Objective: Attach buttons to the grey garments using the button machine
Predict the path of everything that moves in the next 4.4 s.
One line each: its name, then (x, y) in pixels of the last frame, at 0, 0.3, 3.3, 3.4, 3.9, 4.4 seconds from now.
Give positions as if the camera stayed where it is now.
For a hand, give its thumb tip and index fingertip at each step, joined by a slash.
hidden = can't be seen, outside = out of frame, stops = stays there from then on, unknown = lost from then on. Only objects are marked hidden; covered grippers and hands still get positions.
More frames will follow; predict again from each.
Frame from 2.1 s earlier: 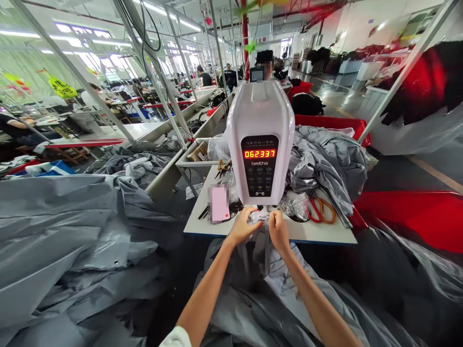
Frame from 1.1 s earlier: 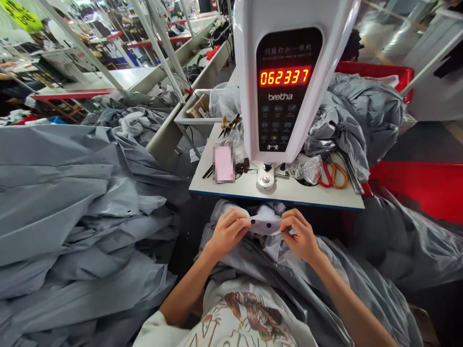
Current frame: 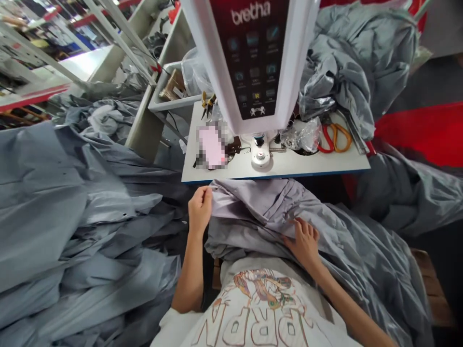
grey garment: (282, 220) (289, 221) (299, 239) (302, 242) (302, 243) (298, 237)
left hand: (209, 190)/(213, 192) (200, 195)/(202, 195) (215, 202)/(214, 206) (218, 218)/(217, 212) (219, 238)/(211, 231) (210, 209)/(209, 217)
right hand: (286, 233)/(290, 222) (303, 237)/(297, 233) unknown

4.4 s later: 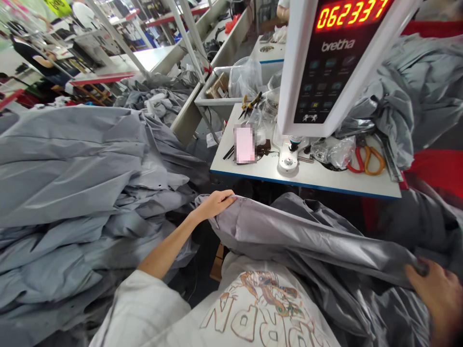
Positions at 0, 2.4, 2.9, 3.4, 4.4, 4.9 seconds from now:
grey garment: (311, 246) hidden hidden hidden (284, 217) (283, 218)
right hand: (409, 253)/(412, 248) (348, 125)/(344, 124) (292, 157)/(291, 157) (293, 160)/(291, 158) (296, 153)/(298, 160) (296, 153)/(298, 159)

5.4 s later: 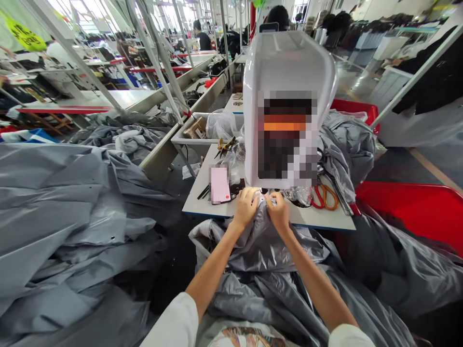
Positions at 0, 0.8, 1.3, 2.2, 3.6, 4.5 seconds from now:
right hand: (267, 195)/(268, 197) (303, 194)/(299, 195) (302, 192)/(301, 195) (285, 199)/(284, 200) (263, 196)/(265, 199) (259, 198)/(257, 200)

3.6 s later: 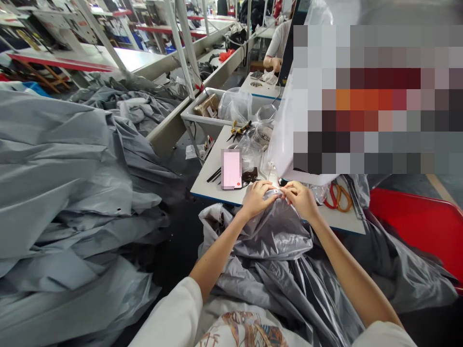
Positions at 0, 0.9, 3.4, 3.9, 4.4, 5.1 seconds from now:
grey garment: (273, 255) (272, 256) hidden hidden hidden (259, 250)
right hand: (281, 189)/(281, 192) (276, 190)/(272, 192) (228, 190)/(226, 187) (234, 190)/(228, 178) (232, 190)/(223, 186) (238, 169)/(233, 161)

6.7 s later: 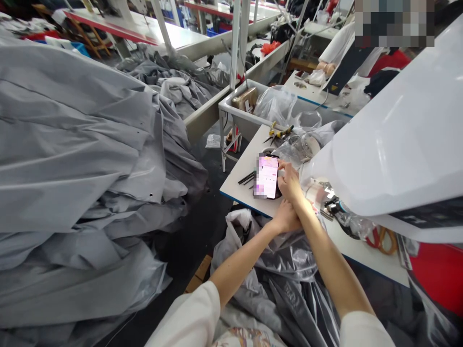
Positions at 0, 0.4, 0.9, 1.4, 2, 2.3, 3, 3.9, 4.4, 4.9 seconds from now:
grey garment: hidden (288, 273) (288, 274) (286, 274) (286, 276) (287, 276) (285, 275) (286, 276) (286, 278) (297, 282)
right hand: (282, 180)/(277, 169) (285, 180)/(280, 172) (285, 181)/(279, 172) (285, 178)/(283, 168) (267, 182)/(262, 174) (260, 187)/(256, 178) (265, 185)/(260, 179) (281, 186)/(275, 170) (280, 186)/(271, 170) (333, 254)/(332, 240)

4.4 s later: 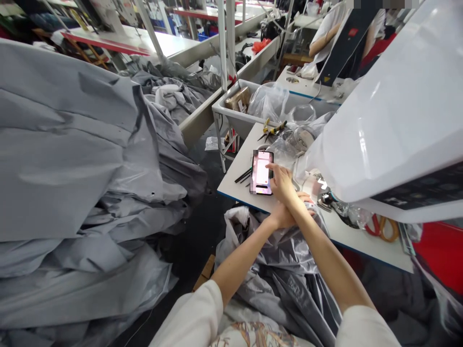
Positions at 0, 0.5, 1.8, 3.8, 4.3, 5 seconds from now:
grey garment: (286, 270) (296, 273) (297, 275) (302, 271) (303, 272) (302, 269)
right hand: (275, 181)/(265, 166) (330, 243)/(327, 230) (322, 212)/(317, 207) unknown

